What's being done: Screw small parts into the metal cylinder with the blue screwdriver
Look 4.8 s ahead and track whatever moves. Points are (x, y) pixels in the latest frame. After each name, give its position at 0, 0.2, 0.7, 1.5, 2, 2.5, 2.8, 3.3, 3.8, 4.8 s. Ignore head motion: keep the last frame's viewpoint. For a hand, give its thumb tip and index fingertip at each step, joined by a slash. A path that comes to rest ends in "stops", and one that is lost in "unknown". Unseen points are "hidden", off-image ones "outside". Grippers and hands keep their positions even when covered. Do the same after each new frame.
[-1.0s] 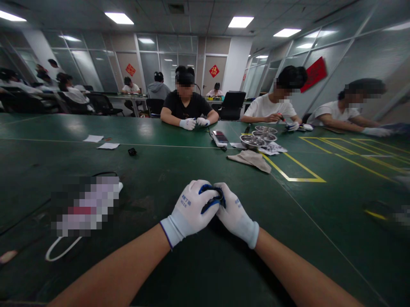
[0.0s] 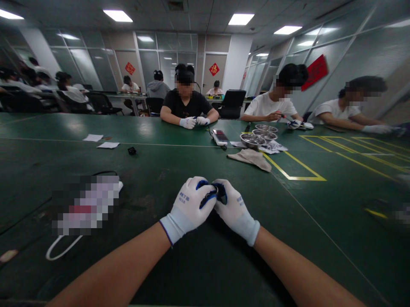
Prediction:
metal cylinder with shaft: (217, 190) (218, 190) (217, 188) (216, 195) (220, 193) (236, 194) (233, 194) (229, 197) (228, 197) (228, 189)
left hand: (212, 197)/(215, 190) (214, 199)/(217, 190) (211, 197)/(207, 169) (221, 216)/(210, 169) (217, 210)/(213, 174) (220, 224)/(222, 186) (219, 222)/(220, 186) (221, 224)/(219, 191) (216, 216)/(214, 190) (213, 205)/(218, 184)
right hand: (211, 198)/(210, 186) (214, 198)/(212, 184) (214, 194)/(210, 183) (208, 197)/(209, 191) (212, 194)/(212, 191) (222, 187)/(220, 179) (218, 188)/(216, 186) (210, 197)/(213, 195) (210, 198)/(210, 197) (218, 197)/(218, 191)

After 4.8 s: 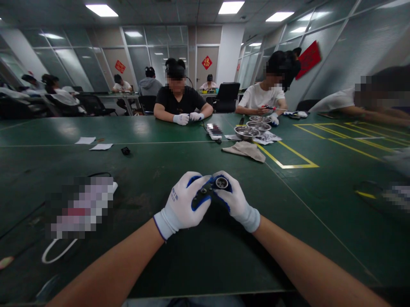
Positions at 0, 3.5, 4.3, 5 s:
metal cylinder with shaft: (222, 182) (212, 182) (205, 176) (199, 178)
right hand: (213, 191)/(213, 185) (204, 184)/(202, 179) (202, 179)/(202, 175) (205, 180)/(203, 176)

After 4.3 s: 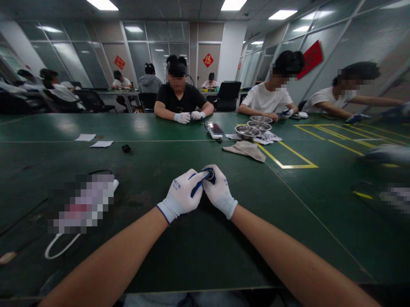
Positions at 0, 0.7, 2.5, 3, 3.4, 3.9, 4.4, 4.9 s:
metal cylinder with shaft: (209, 175) (208, 176) (181, 164) (183, 169) (189, 132) stops
metal cylinder with shaft: hidden hidden hidden hidden hidden (236, 164) (203, 172) (205, 176)
black plastic sleeve cap: hidden hidden hidden hidden hidden (231, 169) (221, 172) (210, 176)
left hand: (199, 187)/(210, 173) (202, 190)/(211, 177) (183, 170)/(183, 159) (181, 175)/(186, 163) (180, 177)/(179, 172) (189, 177)/(191, 171) (203, 185)/(205, 177) (194, 185)/(201, 172)
right hand: (202, 177)/(202, 173) (205, 178)/(203, 175) (257, 156)/(272, 150) unknown

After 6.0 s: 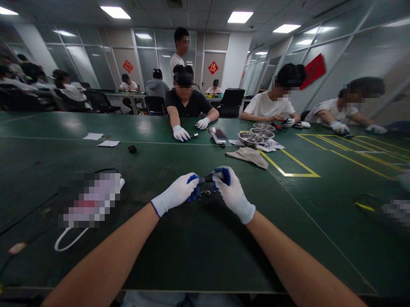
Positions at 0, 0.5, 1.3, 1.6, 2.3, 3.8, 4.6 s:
black plastic sleeve cap: (206, 179) (205, 180) (202, 180) (198, 181) hidden (199, 142) (196, 137)
left hand: (202, 180)/(199, 185) (199, 175)/(196, 186) (194, 173)/(194, 188) (207, 177)/(208, 179) (181, 179)/(186, 172) (200, 147)/(198, 140) (186, 147)/(184, 144)
right hand: (211, 176)/(215, 172) (210, 178)/(213, 173) (208, 179)/(212, 174) (209, 179)/(213, 174) (217, 169)/(221, 170) (215, 176)/(217, 177) (216, 175)/(217, 176)

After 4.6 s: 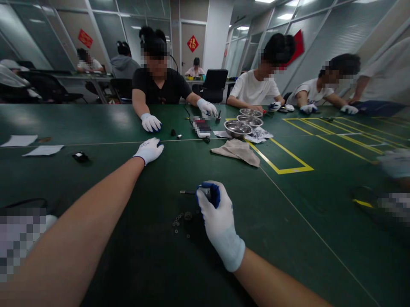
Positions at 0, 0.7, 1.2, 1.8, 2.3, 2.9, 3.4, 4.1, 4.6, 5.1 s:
metal cylinder with shaft: (206, 193) (211, 183) (216, 177) (209, 182) (209, 182) (197, 195) (196, 207) (192, 211) (191, 212) (191, 207)
small metal gear: hidden hidden hidden hidden hidden (176, 199) (183, 211) hidden hidden hidden
left hand: (163, 145)/(160, 141) (177, 186)/(183, 178) (171, 198)/(183, 187) (181, 201)/(186, 194) (185, 206)/(186, 201) (176, 199)/(181, 192) (186, 215)/(188, 204) (188, 218)/(189, 218) (188, 222)/(186, 218) (187, 216)/(186, 216)
right hand: (198, 189)/(200, 188) (203, 181)/(208, 177) (208, 177)/(213, 171) (200, 183)/(205, 176) (199, 183)/(202, 170) (191, 203)/(196, 175) (188, 212)/(187, 200) (181, 221)/(181, 210) (179, 220)/(178, 211) (185, 216)/(180, 205)

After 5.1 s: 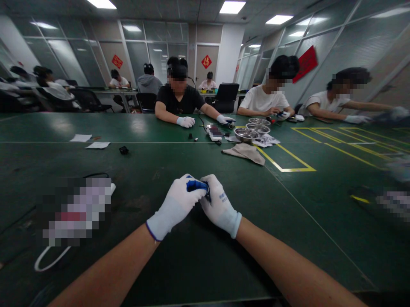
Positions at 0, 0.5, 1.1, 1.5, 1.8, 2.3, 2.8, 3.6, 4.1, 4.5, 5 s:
metal cylinder with shaft: (207, 188) (207, 184) (211, 179) (216, 178) (211, 182) (210, 186) (208, 187) (214, 180) (213, 181) (215, 180) (217, 178)
left hand: (205, 190)/(204, 189) (201, 185)/(199, 177) (201, 189)/(198, 190) (197, 180)/(201, 177) (203, 182)/(205, 176) (208, 188)/(205, 187) (205, 188)/(205, 188) (197, 189)/(201, 189) (196, 193)/(198, 192) (197, 190)/(199, 190) (189, 174)/(191, 173)
right hand: (202, 194)/(198, 185) (203, 190)/(200, 181) (206, 180)/(207, 177) (208, 179)/(209, 175) (204, 183)/(207, 181) (202, 191)/(203, 185) (203, 193)/(201, 185) (206, 180)/(208, 179) (205, 182)/(207, 180) (206, 181)/(209, 180) (209, 178)/(212, 178)

